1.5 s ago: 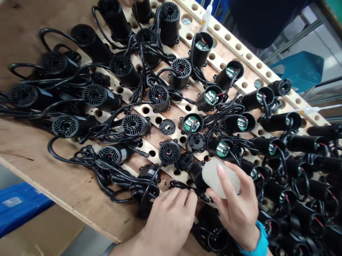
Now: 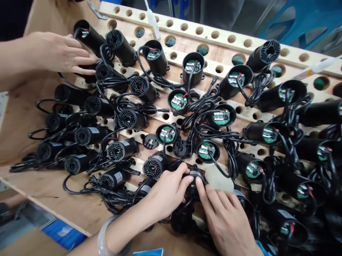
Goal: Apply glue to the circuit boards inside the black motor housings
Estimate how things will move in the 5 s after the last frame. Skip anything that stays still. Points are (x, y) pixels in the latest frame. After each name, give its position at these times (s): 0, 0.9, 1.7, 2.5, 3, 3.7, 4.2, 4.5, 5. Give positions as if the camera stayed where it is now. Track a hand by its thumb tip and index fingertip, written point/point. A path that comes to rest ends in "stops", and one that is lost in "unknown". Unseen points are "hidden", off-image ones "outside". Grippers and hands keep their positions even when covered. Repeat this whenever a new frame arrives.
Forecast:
translucent white plastic cylinder: (219, 178) (219, 178) (219, 178) (219, 178) (219, 178) (220, 185) (240, 225) stops
left hand: (191, 175)/(192, 180) (187, 185)/(192, 172) (183, 192)/(194, 174) (190, 184)/(188, 178) (190, 184)/(190, 176) (196, 222)/(201, 195) (191, 223)/(201, 203) (190, 226)/(194, 208) (194, 221)/(201, 201)
right hand: (211, 206)/(199, 181) (209, 225)/(203, 199) (208, 214)/(204, 189) (201, 178)/(205, 191) (214, 206)/(197, 180) (220, 195)/(224, 176) (238, 240)/(243, 212) (242, 240)/(245, 214) (238, 238)/(242, 213)

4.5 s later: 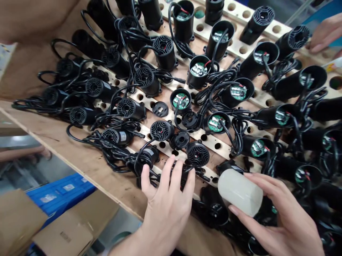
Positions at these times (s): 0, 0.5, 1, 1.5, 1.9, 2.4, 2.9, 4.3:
translucent white plastic cylinder: (240, 192) (238, 192) (236, 190) (222, 161) (213, 153) (224, 161) (225, 151) (206, 153)
left hand: (189, 183)/(194, 171) (193, 182)/(202, 166) (195, 184)/(198, 171) (198, 183)/(201, 161) (203, 187)/(201, 166) stops
right hand: (238, 201)/(245, 178) (234, 199)/(242, 178) (228, 195)/(236, 175) (215, 170)/(228, 135) (208, 163)/(208, 135) (208, 166)/(206, 133) (212, 160)/(213, 127) (200, 162)/(205, 128)

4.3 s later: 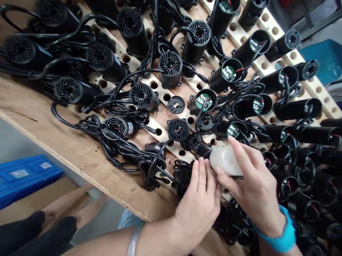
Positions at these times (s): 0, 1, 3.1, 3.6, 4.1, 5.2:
translucent white plastic cylinder: (227, 161) (241, 163) (227, 153) stops
right hand: (224, 170)/(239, 140) (230, 169)/(245, 142) (214, 183)/(210, 166) outside outside outside

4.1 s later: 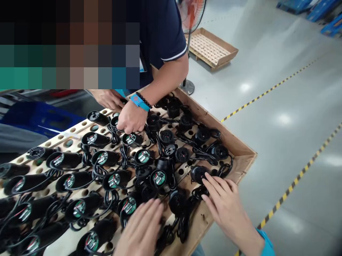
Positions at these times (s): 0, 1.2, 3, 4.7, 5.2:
left hand: (163, 221)/(176, 201) (193, 194)/(196, 182) unknown
right hand: (206, 192)/(203, 180) (207, 190)/(203, 181) (53, 254)/(62, 233) unknown

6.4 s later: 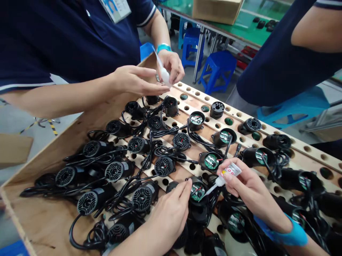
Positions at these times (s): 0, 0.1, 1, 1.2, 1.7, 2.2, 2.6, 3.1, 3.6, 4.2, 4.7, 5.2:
glue bottle with yellow and red label: (229, 174) (226, 174) (215, 177) (214, 177) (215, 179) (213, 178) (212, 177) (213, 179) (215, 179) (222, 176) (222, 175) (217, 178)
left hand: (183, 202)/(193, 181) (184, 202)/(194, 180) (192, 181)/(202, 168) (202, 161)/(210, 157) (184, 198)/(192, 181) (191, 200)/(196, 187) (187, 196)/(196, 184) (203, 154)/(207, 150) (185, 177)/(191, 173) (190, 187)/(198, 172) (184, 197)/(194, 179) (184, 195)/(195, 180)
right hand: (223, 172)/(221, 171) (221, 174)/(219, 172) (208, 181)/(209, 178) (207, 181)/(209, 179) (209, 184)/(209, 180) (207, 183)/(208, 180) (206, 183)/(208, 180) (206, 183)/(207, 179) (208, 183)/(209, 180) (216, 179)/(217, 177) (215, 177)/(215, 175) (210, 181)/(210, 178)

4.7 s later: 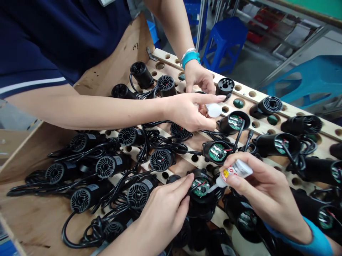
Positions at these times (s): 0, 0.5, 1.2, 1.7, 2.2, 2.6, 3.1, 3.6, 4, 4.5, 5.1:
glue bottle with yellow and red label: (235, 173) (228, 176) (229, 175) (230, 175) (237, 178) hidden (330, 122) (290, 130) stops
black vented motor cap: (272, 105) (272, 105) (272, 105) (272, 105) (272, 105) (272, 105) (272, 105) (272, 105) (272, 105) outside (252, 213)
left hand: (186, 195)/(197, 174) (186, 193)/(197, 175) (186, 191)/(198, 174) (186, 192)/(198, 175) (186, 190)/(198, 176) (186, 195)/(198, 176) (183, 198)/(195, 179) (179, 210)/(190, 179) (171, 203)/(186, 175) (163, 204)/(173, 184) (189, 208)/(190, 206)
right hand: (224, 174)/(225, 171) (217, 179)/(217, 175) (216, 179)/(216, 172) (218, 180)/(218, 175) (224, 183)/(225, 176) outside (287, 121)/(289, 117) (292, 132)/(274, 120) (295, 106)/(286, 89) outside (267, 203)/(229, 185)

